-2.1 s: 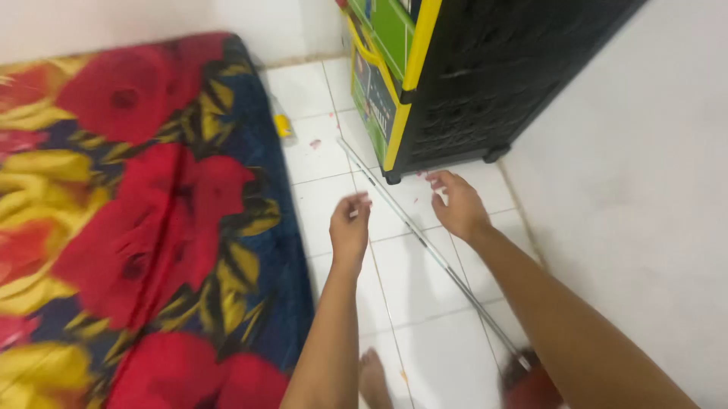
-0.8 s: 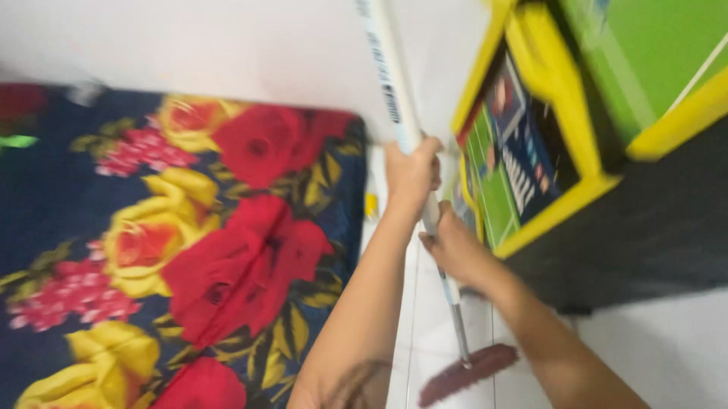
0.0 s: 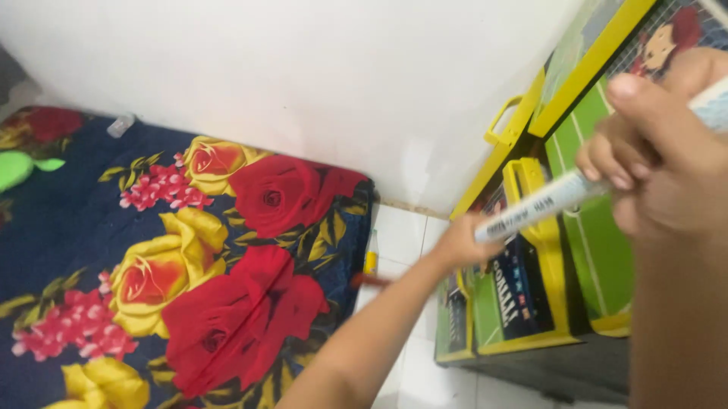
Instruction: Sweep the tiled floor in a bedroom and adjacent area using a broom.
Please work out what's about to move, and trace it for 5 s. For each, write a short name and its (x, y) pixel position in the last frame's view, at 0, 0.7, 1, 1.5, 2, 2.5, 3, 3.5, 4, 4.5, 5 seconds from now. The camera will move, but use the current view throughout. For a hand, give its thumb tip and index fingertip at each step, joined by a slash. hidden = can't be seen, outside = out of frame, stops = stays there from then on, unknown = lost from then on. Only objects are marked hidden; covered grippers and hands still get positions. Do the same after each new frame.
broom with red bristles and white handle: (483, 235) (436, 205) (440, 197) (470, 235) (488, 292) (483, 341) outside outside outside outside outside
small clear bottle with yellow label: (371, 259) (392, 309) (403, 333) (423, 380) (433, 391) stops
left hand: (500, 246)/(502, 232) (470, 213)/(464, 213) (469, 209)/(464, 194) (483, 236)/(475, 235) (496, 288)/(483, 287) (495, 329)/(485, 304) outside outside outside outside outside
right hand: (630, 85)/(654, 127) (469, 146)/(478, 158) (465, 166)/(469, 173) (512, 155)/(533, 163) (517, 245)/(530, 261) (500, 345)/(517, 360) outside outside outside outside unknown

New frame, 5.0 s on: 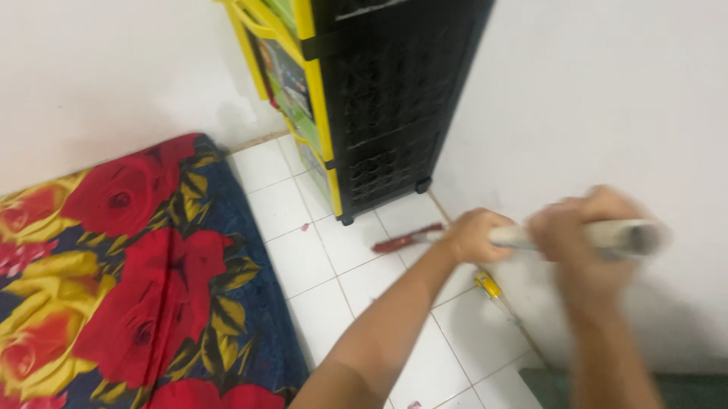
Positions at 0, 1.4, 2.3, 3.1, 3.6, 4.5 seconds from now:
broom with red bristles and white handle: (495, 236) (715, 333) outside outside (645, 402) outside
small clear bottle with yellow label: (488, 284) hidden outside outside stops
left hand: (513, 253)/(514, 239) (701, 358)/(685, 334) outside outside (695, 402)/(674, 391) outside
right hand: (557, 209)/(576, 233) outside outside outside outside outside

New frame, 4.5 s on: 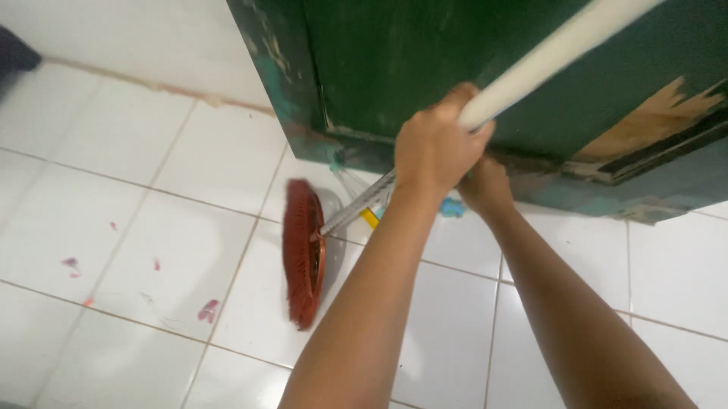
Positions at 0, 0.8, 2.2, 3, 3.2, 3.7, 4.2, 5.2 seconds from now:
broom with red bristles and white handle: (455, 127) (256, 238) outside hidden hidden hidden hidden hidden
left hand: (487, 122)/(475, 101) (281, 242)/(275, 224) unknown
right hand: (450, 172)/(461, 163) (277, 246)/(289, 219) unknown

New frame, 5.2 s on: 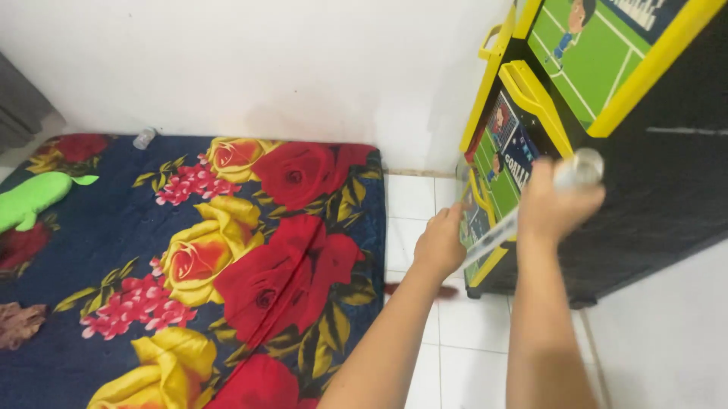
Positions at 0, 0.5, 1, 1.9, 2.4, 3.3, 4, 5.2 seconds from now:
broom with red bristles and white handle: (487, 243) (502, 316) outside outside outside outside outside outside
left hand: (450, 243)/(468, 210) (461, 316)/(489, 278) outside outside outside outside outside outside
right hand: (546, 167)/(570, 171) (566, 300)/(572, 324) outside unknown

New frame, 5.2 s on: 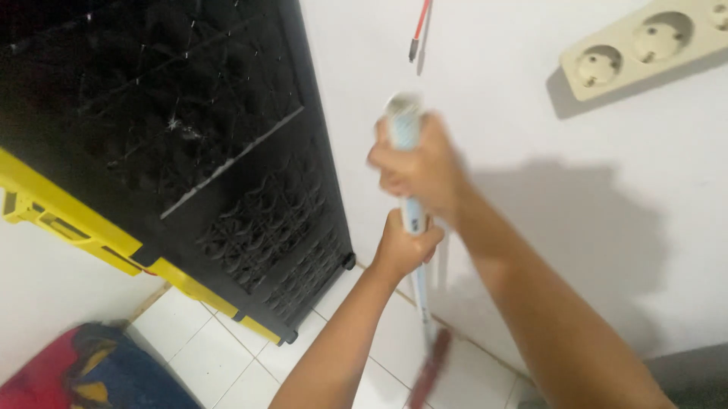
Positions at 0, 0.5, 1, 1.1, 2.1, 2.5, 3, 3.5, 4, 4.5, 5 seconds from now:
broom with red bristles and white handle: (415, 233) (413, 254) (640, 296) (643, 315) outside outside outside outside outside outside outside
green door with peeling paint: (688, 381) (688, 381) (688, 381) (688, 381) outside hidden hidden outside stops
left hand: (437, 232)/(429, 241) (425, 276)/(419, 271) (682, 335)/(658, 343) (683, 348)/(656, 355) outside outside outside outside outside outside outside
right hand: (372, 152)/(388, 148) (414, 206)/(433, 217) (657, 170)/(705, 175) (667, 191)/(718, 198) outside outside outside outside outside outside outside

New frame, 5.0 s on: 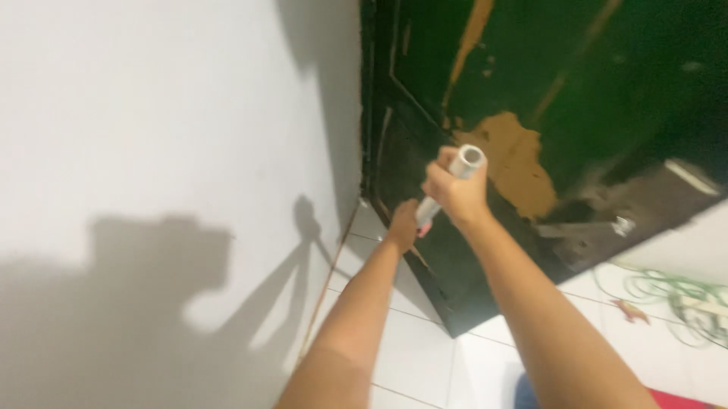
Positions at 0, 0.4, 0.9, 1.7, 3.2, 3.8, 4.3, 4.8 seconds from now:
broom with red bristles and white handle: (423, 214) (406, 270) (502, 285) outside (674, 373) (663, 356) outside (554, 354)
green door with peeling paint: (523, 136) (523, 136) (523, 136) (523, 136) (425, 147) (367, 145) (203, 202) (203, 202)
left hand: (415, 205)/(423, 217) (406, 260)/(410, 256) (494, 253)/(494, 285) (535, 361)/(529, 387) (541, 242)/(549, 216) (581, 378)/(563, 301) outside (553, 361)/(541, 353)
right hand: (432, 165)/(448, 169) (417, 251)/(428, 264) (542, 239)/(563, 261) outside outside outside (617, 367)/(625, 397) (670, 355)/(686, 392)

